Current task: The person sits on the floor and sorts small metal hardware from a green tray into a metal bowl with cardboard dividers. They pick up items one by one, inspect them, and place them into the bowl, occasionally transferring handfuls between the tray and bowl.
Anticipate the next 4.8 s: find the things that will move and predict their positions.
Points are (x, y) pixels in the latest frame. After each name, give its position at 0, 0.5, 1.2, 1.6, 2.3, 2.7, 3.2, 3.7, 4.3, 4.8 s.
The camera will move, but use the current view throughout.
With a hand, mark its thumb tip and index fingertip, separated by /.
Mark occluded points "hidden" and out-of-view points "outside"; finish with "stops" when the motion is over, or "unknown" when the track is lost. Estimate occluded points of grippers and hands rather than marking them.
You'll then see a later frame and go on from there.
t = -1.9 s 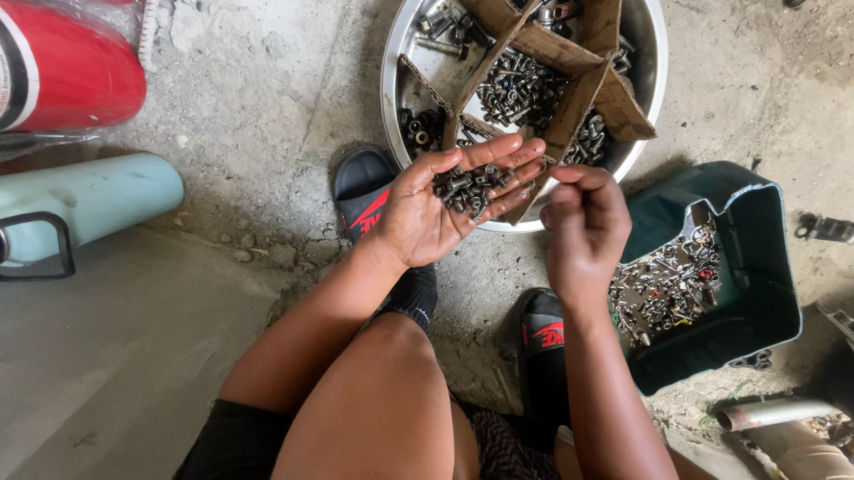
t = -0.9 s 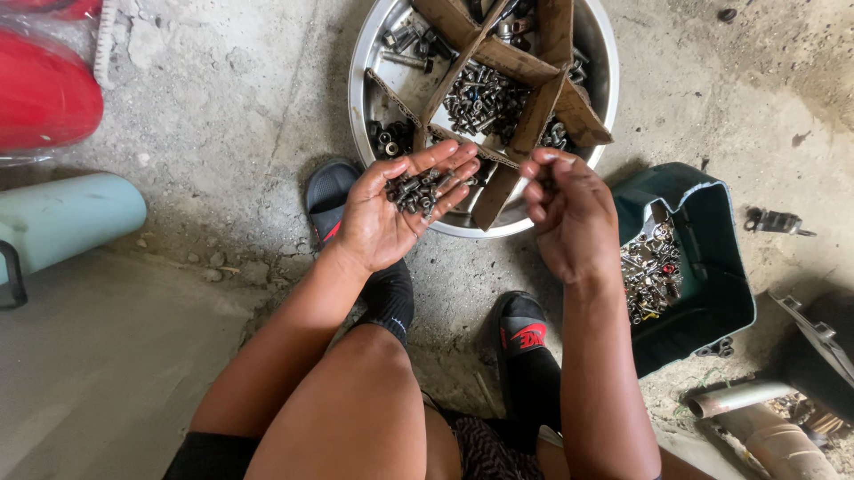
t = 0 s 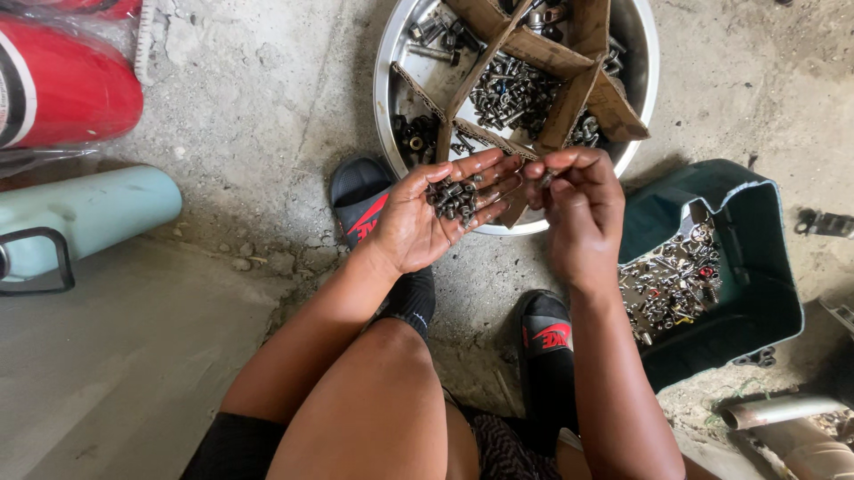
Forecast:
handful of dark bolts and nuts: (454, 199) (457, 198) (465, 197) (462, 191) (462, 188) (467, 189) (468, 189) (471, 192) (474, 192) (468, 197)
left hand: (445, 165)/(498, 155) (450, 167)/(502, 158) (460, 165)/(511, 157) (458, 163)/(507, 154) (450, 157)/(500, 147) (453, 157)/(504, 149) (454, 158)/(506, 150) (460, 162)/(512, 156) (465, 163)/(516, 157) (465, 167)/(517, 159)
right hand: (552, 178)/(550, 166) (544, 178)/(525, 180) (588, 174)/(572, 191) (473, 216)/(481, 191) (497, 219)/(501, 196) (492, 223)/(491, 201) (520, 223)/(511, 219) (489, 225)/(490, 203) (606, 190)/(574, 188) (489, 213)/(491, 199)

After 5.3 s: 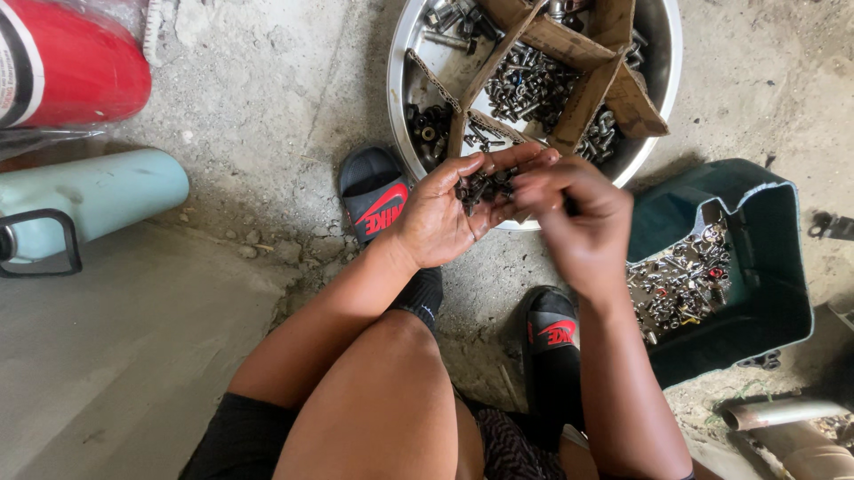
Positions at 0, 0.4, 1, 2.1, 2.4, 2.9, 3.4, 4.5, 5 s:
handful of dark bolts and nuts: (484, 188) (490, 188) (488, 193) (497, 185) (499, 182) (502, 179) hidden (516, 181) (515, 181)
small bunch of short bolts: (575, 205) (562, 213) (567, 198) (572, 200) (574, 213) (562, 246) (532, 219) (600, 210) hidden
left hand: (475, 152)/(520, 155) (478, 155)/(534, 154) (478, 161)/(526, 158) (477, 146)/(542, 150) (473, 143)/(541, 149) (454, 127)/(543, 144) (450, 140)/(551, 154) (430, 127)/(547, 149) (429, 128)/(548, 149)
right hand: (533, 188)/(529, 178) (566, 191)/(568, 185) (516, 188)/(523, 169) (539, 191)/(534, 187) (544, 197)/(537, 194) (508, 253)/(510, 219) (494, 210)/(496, 182) (589, 206)/(567, 201) (606, 187)/(582, 186)

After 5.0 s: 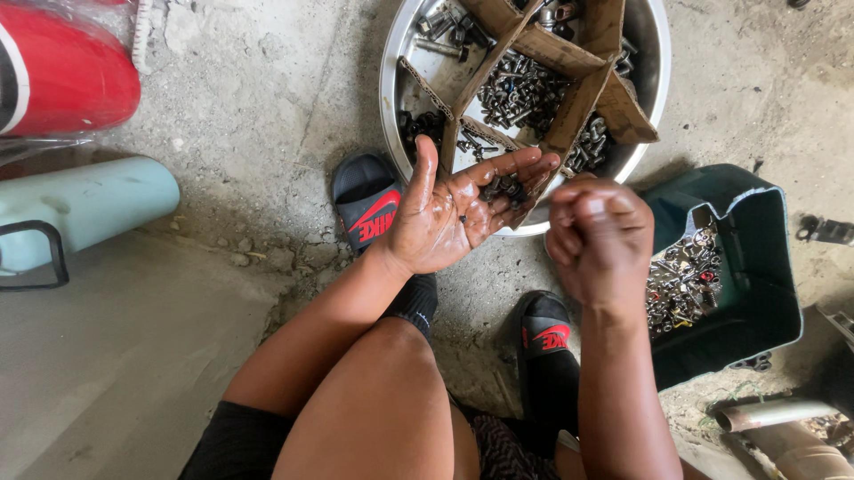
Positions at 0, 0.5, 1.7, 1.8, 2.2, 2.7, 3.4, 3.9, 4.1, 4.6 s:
handful of dark bolts and nuts: (503, 189) (509, 196) (526, 205) (523, 206) (519, 205) (516, 204) (520, 199) (515, 201) (501, 210) hidden
small bunch of short bolts: hidden hidden (552, 220) (546, 222) (635, 192) (601, 142) hidden hidden hidden hidden
dark round flange nut: hidden hidden hidden hidden hidden hidden (525, 204) (524, 205) (599, 202) hidden
left hand: (417, 137)/(535, 157) (420, 143)/(539, 169) (428, 151)/(545, 169) (426, 152)/(543, 168) (421, 146)/(546, 170) (421, 149)/(540, 165) (417, 149)/(541, 162) (418, 152)/(536, 165) (434, 152)/(530, 176) (470, 184)/(476, 184)
right hand: (592, 196)/(569, 194) (562, 193)/(555, 195) (522, 210)/(533, 191) (518, 209)/(526, 192) (660, 167)/(631, 178) (697, 124)/(634, 100) (528, 219)/(529, 195) (534, 215)/(553, 201) (597, 214)/(625, 200) (813, 260)/(835, 270)

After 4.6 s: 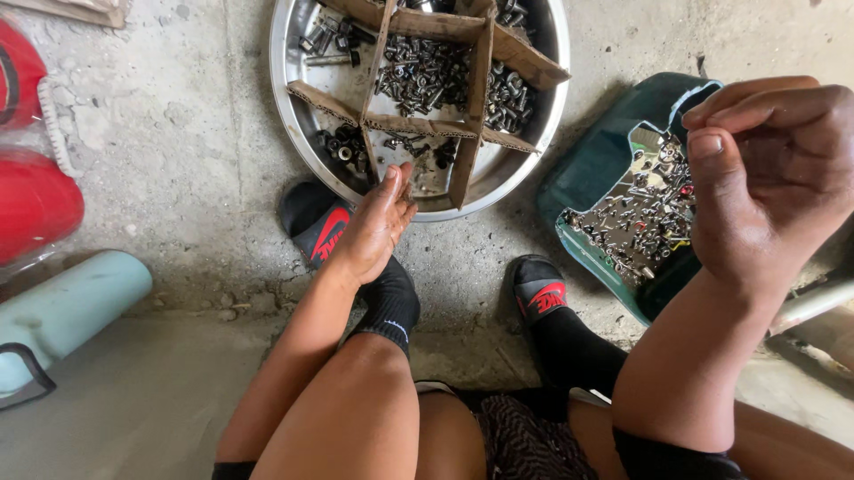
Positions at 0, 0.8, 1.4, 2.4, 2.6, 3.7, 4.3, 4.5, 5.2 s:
left hand: (385, 171)/(408, 168) (554, 268)/(537, 269) (624, 248)/(628, 234) (598, 229)/(611, 217) (601, 229)/(611, 213) (610, 243)/(607, 243) (618, 245)/(612, 243) stops
right hand: (705, 137)/(732, 139) (778, 261)/(786, 250) (666, 275)/(672, 262) (638, 279)/(631, 262) (649, 268)/(649, 260) (647, 274)/(667, 243) (657, 273)/(655, 257) (660, 275)/(673, 250) (663, 259)/(701, 244)

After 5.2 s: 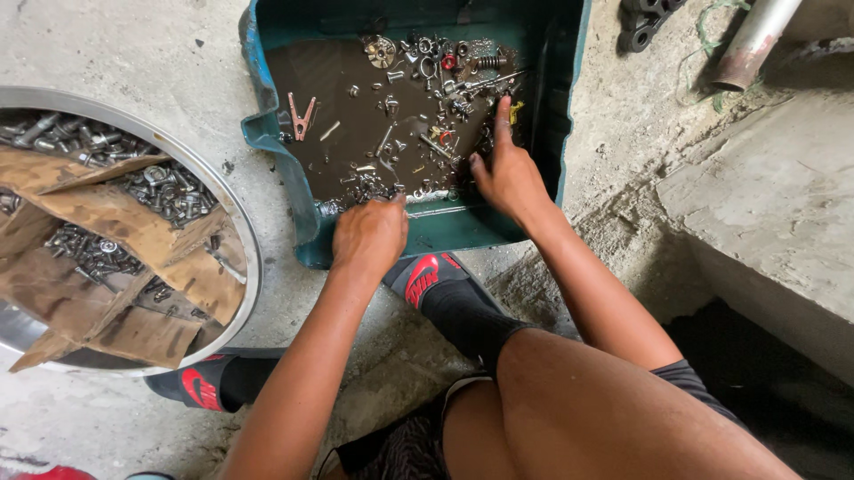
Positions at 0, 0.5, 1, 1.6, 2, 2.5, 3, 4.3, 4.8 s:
left hand: (401, 211)/(398, 205) (406, 211)/(403, 204) (405, 216)/(394, 223) (394, 236)/(380, 233) (396, 237)/(382, 237) (397, 237)/(381, 237) (403, 231)/(390, 228) (413, 216)/(418, 197) outside
right hand: (471, 163)/(502, 103) (471, 148)/(478, 82) (431, 178)/(418, 170) (499, 179)/(477, 133) (486, 166)/(485, 155) (502, 112)/(503, 114) (469, 142)/(477, 134) (445, 190)/(441, 180) (468, 177)/(465, 171)

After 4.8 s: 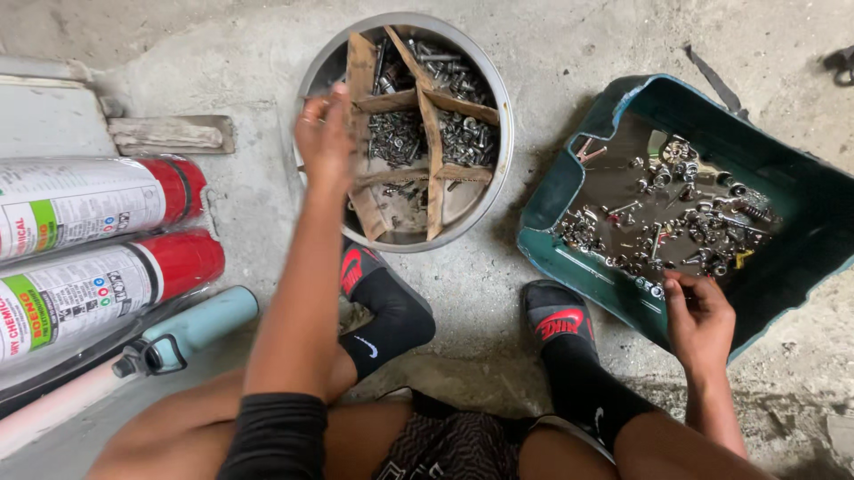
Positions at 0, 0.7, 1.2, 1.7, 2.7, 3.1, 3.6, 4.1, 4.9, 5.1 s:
left hand: (343, 88)/(348, 107) (385, 204)/(381, 188) (392, 222)/(388, 202) (383, 203)/(381, 178) (595, 263)/(607, 258) (622, 272)/(628, 270) (598, 261)/(606, 249) (596, 259)/(603, 256) (587, 265)/(586, 264) (588, 263)/(586, 263)
right hand: (670, 283)/(668, 277) (665, 283)/(665, 276) (658, 289)/(659, 281) (657, 290)/(659, 282) (669, 321)/(666, 307) (671, 330)/(672, 311) (639, 295)/(651, 257) (654, 293)/(714, 267) (699, 255)/(710, 229) (697, 248)/(701, 240)

